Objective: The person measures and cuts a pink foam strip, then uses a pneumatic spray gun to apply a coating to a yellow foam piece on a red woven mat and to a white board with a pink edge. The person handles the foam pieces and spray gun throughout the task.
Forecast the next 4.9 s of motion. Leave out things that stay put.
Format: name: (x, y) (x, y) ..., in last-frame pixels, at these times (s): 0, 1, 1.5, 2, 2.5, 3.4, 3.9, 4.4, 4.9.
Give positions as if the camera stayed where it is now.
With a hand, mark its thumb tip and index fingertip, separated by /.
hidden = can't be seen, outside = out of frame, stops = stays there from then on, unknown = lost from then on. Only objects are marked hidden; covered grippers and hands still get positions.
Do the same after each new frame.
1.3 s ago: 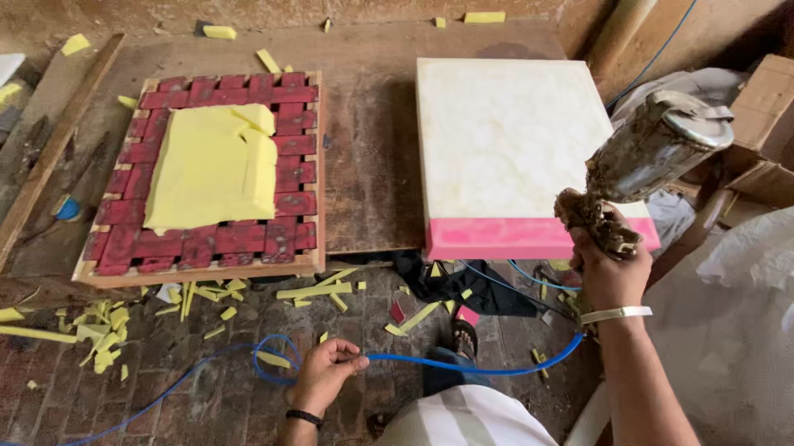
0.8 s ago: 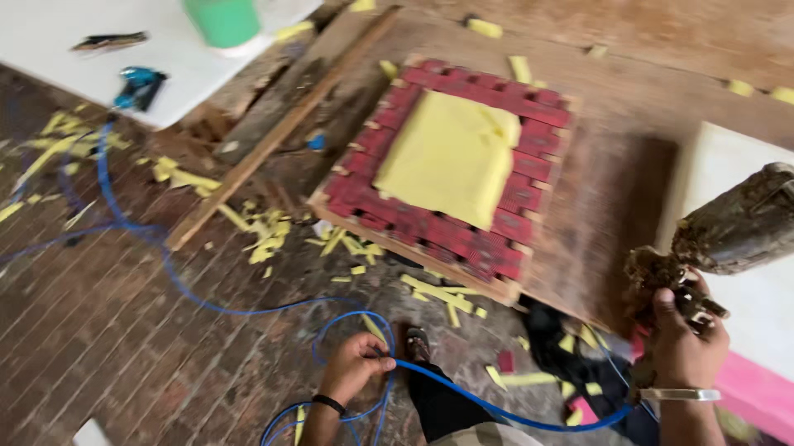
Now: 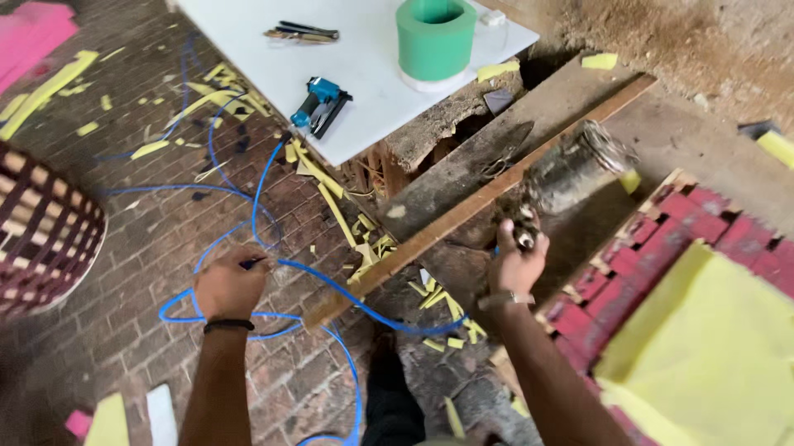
metal pneumatic spray gun: (564, 182) (405, 123) (405, 123) (405, 123) (405, 123) (405, 123) hidden hidden hidden
blue air hose: (360, 305) (323, 205) stops
small yellow foam scrap: (630, 181) (630, 181) (630, 181) (630, 181) (630, 181) (592, 172) (596, 134) outside hidden
left hand: (270, 260)/(261, 253) (374, 207)/(377, 204) (474, 315)/(480, 319) outside outside (569, 189)/(577, 185) (582, 162)/(579, 148) outside outside
right hand: (508, 223)/(527, 214) (425, 174)/(446, 160) (587, 431)/(588, 412) outside outside (649, 362)/(635, 329) outside outside outside

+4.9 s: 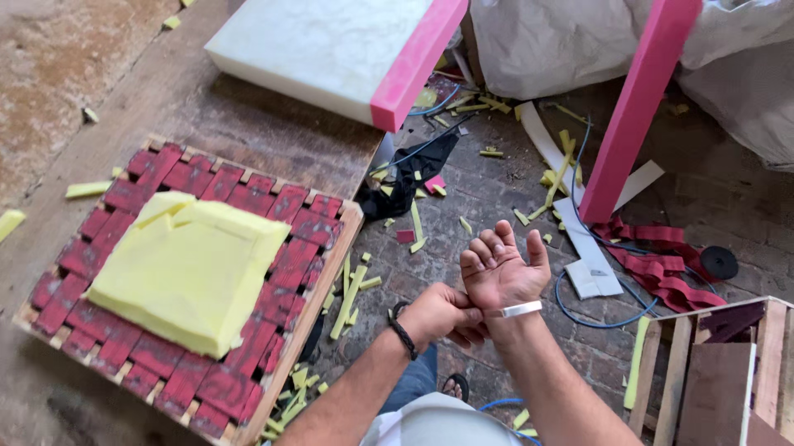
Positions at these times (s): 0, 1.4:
left hand: (479, 312)/(484, 319) (479, 245)/(482, 239)
right hand: (537, 229)/(505, 229) (525, 196)/(514, 201)

